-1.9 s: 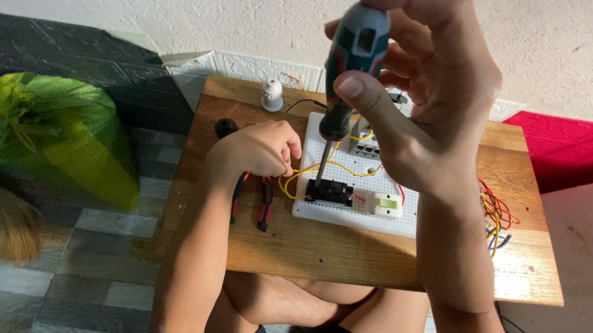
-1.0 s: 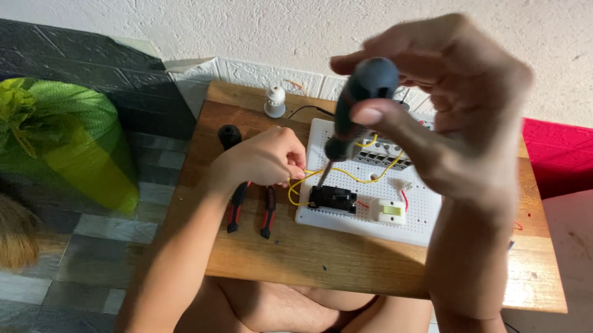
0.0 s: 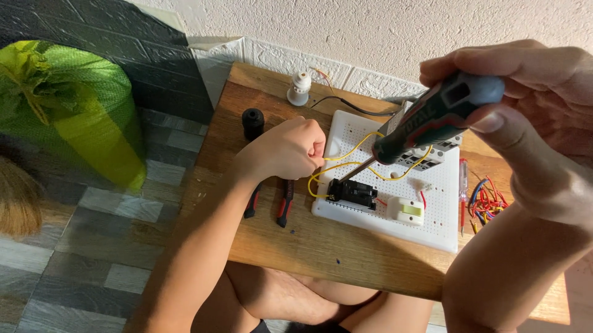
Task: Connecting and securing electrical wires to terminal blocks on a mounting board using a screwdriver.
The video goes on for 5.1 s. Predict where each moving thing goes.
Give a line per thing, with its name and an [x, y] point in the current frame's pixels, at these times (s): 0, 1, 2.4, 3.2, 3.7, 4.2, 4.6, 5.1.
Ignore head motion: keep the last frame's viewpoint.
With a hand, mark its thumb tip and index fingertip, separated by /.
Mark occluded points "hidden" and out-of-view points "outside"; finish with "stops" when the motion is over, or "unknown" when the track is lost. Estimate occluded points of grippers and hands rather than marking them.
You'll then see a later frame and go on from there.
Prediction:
green-handled screwdriver: [408, 135] [408, 140] [412, 138] [416, 144] [421, 139] [421, 143] [418, 143] [416, 146]
left hand: [314, 162]/[303, 171] [312, 167]/[308, 173] [302, 172]/[322, 169] [308, 169]/[321, 171] [309, 170]/[322, 173] [311, 172]/[323, 168] [302, 173]/[323, 171] [305, 171]/[322, 171]
right hand: [474, 115]/[481, 58] [472, 129]/[474, 80] [467, 119]/[469, 71] [487, 143]/[493, 112] [485, 122]/[528, 63] [494, 131]/[492, 75] [498, 129]/[481, 82] [494, 131]/[489, 86]

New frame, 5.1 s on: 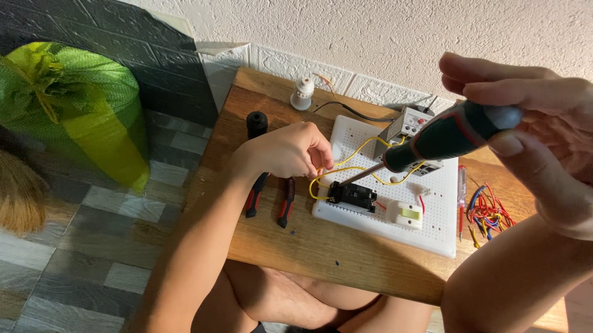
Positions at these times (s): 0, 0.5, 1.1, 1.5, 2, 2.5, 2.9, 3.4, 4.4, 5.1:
green-handled screwdriver: [420, 148] [416, 144] [409, 149] [416, 150] [422, 163] [421, 155] [420, 149] [425, 152] [423, 140] [428, 142]
left hand: [311, 173]/[328, 173] [306, 171]/[328, 174] [314, 179]/[331, 175] [314, 181]/[327, 179] [317, 184]/[335, 179] [313, 185]/[333, 182] [317, 185]/[327, 185] [310, 185]/[326, 185] [307, 184]/[326, 182] [304, 183]/[331, 182]
right hand: [496, 134]/[490, 91] [474, 140]/[504, 71] [481, 149]/[468, 98] [461, 153]/[471, 104] [491, 171]/[489, 121] [485, 135]/[469, 134] [455, 148]/[476, 112] [471, 156]/[481, 111] [408, 131]/[474, 84] [440, 125]/[479, 84]

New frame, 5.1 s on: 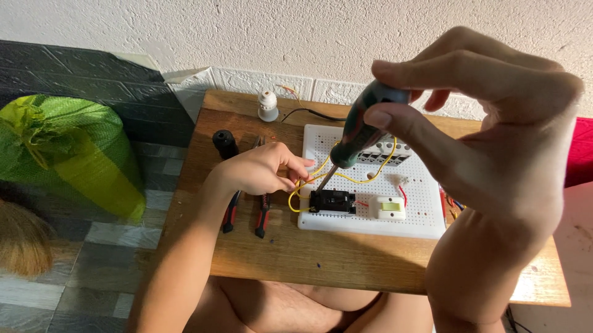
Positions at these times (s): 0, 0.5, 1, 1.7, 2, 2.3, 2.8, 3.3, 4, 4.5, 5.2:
green-handled screwdriver: [353, 141] [345, 144] [347, 144] [348, 146] [348, 152] [346, 146] [346, 145] [341, 149] [340, 145] [344, 151] [340, 148]
yellow wire: [322, 165] [318, 171] [321, 166] [320, 170] [322, 166] [320, 168] [319, 169] [316, 172] [313, 174] stops
right hand: [362, 122]/[383, 79] [352, 119]/[361, 89] [355, 126]/[376, 89] [368, 112]/[378, 106] [377, 133]/[380, 110] [342, 114]/[369, 92] [328, 116]/[367, 87] [345, 139]/[367, 100] [334, 114]/[354, 99] [337, 151]/[372, 111] [325, 135]/[354, 98]

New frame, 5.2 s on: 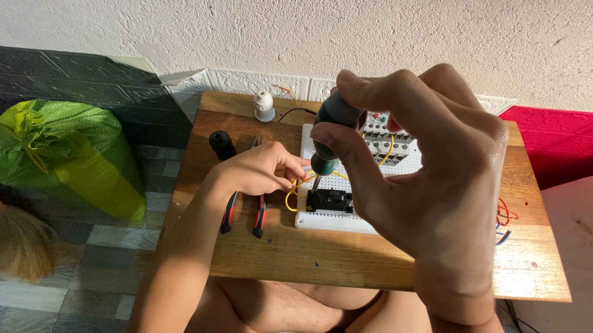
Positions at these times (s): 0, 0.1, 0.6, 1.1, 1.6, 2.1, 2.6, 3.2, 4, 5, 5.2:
green-handled screwdriver: [328, 148] [328, 148] [329, 146] [327, 150] [351, 82] [340, 130] [340, 130] [338, 131] [363, 85] [346, 126] [349, 136]
yellow wire: [308, 173] [308, 173] [335, 161] stops
left hand: [282, 190]/[299, 186] [281, 191]/[293, 188] [284, 201]/[299, 190] [315, 219]/[317, 188] [317, 219]/[333, 157] [321, 222]/[310, 196] [338, 221]/[315, 197] [319, 174]/[321, 184] [315, 176]/[318, 183] [305, 212]/[312, 204] [308, 211]/[314, 202]
right hand: [313, 135]/[340, 96] [313, 132]/[338, 97] [314, 131]/[348, 88] [307, 134]/[337, 98] [299, 143]/[289, 138] [344, 78]/[377, 25] [347, 119]/[343, 102] [342, 112]/[350, 95] [382, 41]/[387, 10] [345, 117]/[341, 57] [371, 132]/[359, 81]

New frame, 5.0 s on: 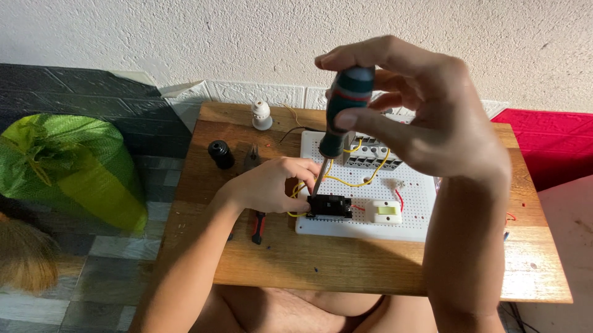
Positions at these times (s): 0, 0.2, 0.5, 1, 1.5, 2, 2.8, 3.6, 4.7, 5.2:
green-handled screwdriver: [339, 128] [342, 137] [344, 140] [336, 147] [337, 147] [332, 134] [542, 102] [574, 162] [500, 205] [520, 204]
left hand: [306, 214]/[312, 206] [308, 213]/[314, 204] [312, 231]/[321, 205] [323, 220]/[304, 203] [320, 221]/[305, 200] [319, 224]/[301, 204] [316, 213]/[303, 194] [302, 164]/[303, 166] [305, 155]/[305, 158] [306, 154]/[306, 158]
right hand: [339, 120]/[332, 64] [363, 133]/[348, 86] [336, 147]/[337, 89] [317, 153]/[324, 96] [316, 149]/[326, 94] [310, 144]/[306, 66] [496, 90]/[548, 37] outside [485, 225]/[496, 204] [511, 218]/[514, 199]

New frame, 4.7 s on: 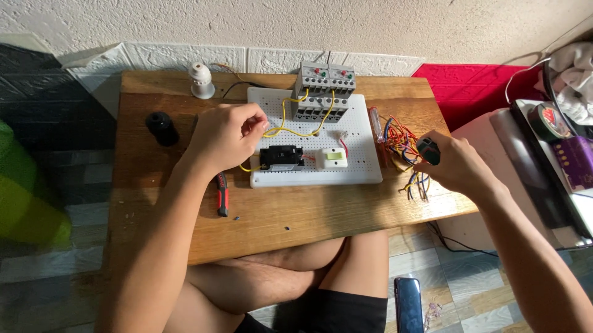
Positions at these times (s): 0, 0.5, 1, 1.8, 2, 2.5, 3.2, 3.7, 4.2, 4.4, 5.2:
green-handled screwdriver: [428, 151] [442, 147] [451, 144] [528, 109] [535, 100] [403, 120] [367, 140] [376, 143] [367, 147] [363, 160] [343, 168]
short yellow wire: hidden [416, 166] [421, 158] [484, 115] [489, 88] [366, 102] [316, 137] [297, 145] [295, 160] [290, 172] [310, 178]
left hand: [262, 122]/[262, 126] [262, 122]/[262, 125] [262, 121]/[264, 126] [260, 119]/[262, 125] [260, 119]/[262, 123] [286, 129]/[291, 127] [298, 130]/[299, 130] [299, 136]/[298, 130] [299, 153]/[306, 143] [291, 146]/[303, 138] [311, 173]/[312, 168]
right hand: [419, 169]/[425, 151] [437, 160]/[437, 145] [439, 158]/[445, 140] [492, 103]/[511, 81] [490, 98]/[515, 67] [366, 140]/[367, 111] [333, 160]/[330, 134] [339, 164]/[335, 137] [333, 151]/[328, 130] [343, 148]/[330, 137] [324, 160]/[312, 142]

